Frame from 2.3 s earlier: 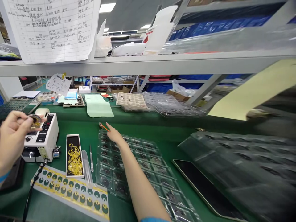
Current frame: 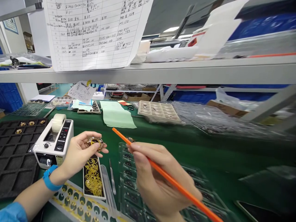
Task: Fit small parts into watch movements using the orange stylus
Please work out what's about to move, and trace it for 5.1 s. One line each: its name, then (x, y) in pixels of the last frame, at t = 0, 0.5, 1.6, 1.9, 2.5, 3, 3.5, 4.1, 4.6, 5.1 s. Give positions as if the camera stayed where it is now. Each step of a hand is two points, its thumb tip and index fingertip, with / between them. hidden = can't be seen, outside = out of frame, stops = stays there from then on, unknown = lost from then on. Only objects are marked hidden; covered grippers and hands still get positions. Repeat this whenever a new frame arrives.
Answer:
orange stylus: (165, 175) (117, 174) (128, 139) (149, 173) outside outside (121, 152) (149, 162) (143, 149) (139, 151)
gold watch case with movement: (96, 144) (97, 146) (80, 125) (83, 127) (97, 137) (106, 147) (96, 141) (101, 142) (110, 144) (109, 146)
small dark round watch dial: hidden hidden hidden hidden hidden hidden (104, 149) (125, 141) (110, 145) (109, 147)
left hand: (104, 143)/(101, 137) (104, 144)/(104, 140) (83, 129)/(84, 117) (87, 133)/(88, 120) (103, 143)/(103, 132) (108, 152)/(113, 140) (104, 148)/(99, 156) (103, 146)/(110, 135) (109, 152)/(114, 135) (110, 151)/(114, 138)
right hand: (131, 151)/(126, 148) (111, 149)/(106, 148) (118, 140)/(122, 146) (249, 172)/(249, 171) outside outside (104, 150)/(100, 145) (123, 144)/(116, 147) (115, 146)/(115, 151) (114, 146)/(115, 152)

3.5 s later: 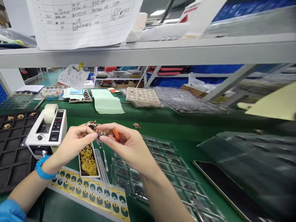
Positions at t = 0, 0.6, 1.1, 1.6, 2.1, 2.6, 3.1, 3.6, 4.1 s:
orange stylus: (116, 134) (142, 140) (136, 129) (132, 132) (135, 122) (132, 124) (131, 132) (129, 135) (122, 137)
gold watch case with movement: (92, 127) (97, 128) (105, 129) (104, 130) (96, 126) (89, 126) (103, 129) stops
small dark round watch dial: (100, 134) (119, 124) (105, 130) (104, 131) (111, 124) (108, 124) (104, 130) stops
left hand: (100, 133)/(95, 142) (98, 131)/(105, 120) (105, 136)/(108, 119) (105, 136)/(108, 122) (90, 133)/(108, 122) (81, 131)/(102, 120) (104, 134)/(107, 119) (102, 139)/(109, 122) (106, 135)/(106, 126)
right hand: (100, 135)/(95, 131) (117, 127)/(111, 130) (110, 130)/(110, 134) (109, 130)/(110, 136) (112, 124)/(113, 128) (113, 124)/(113, 129) (108, 130)/(108, 135) (108, 131)/(108, 135) (107, 132)/(108, 137)

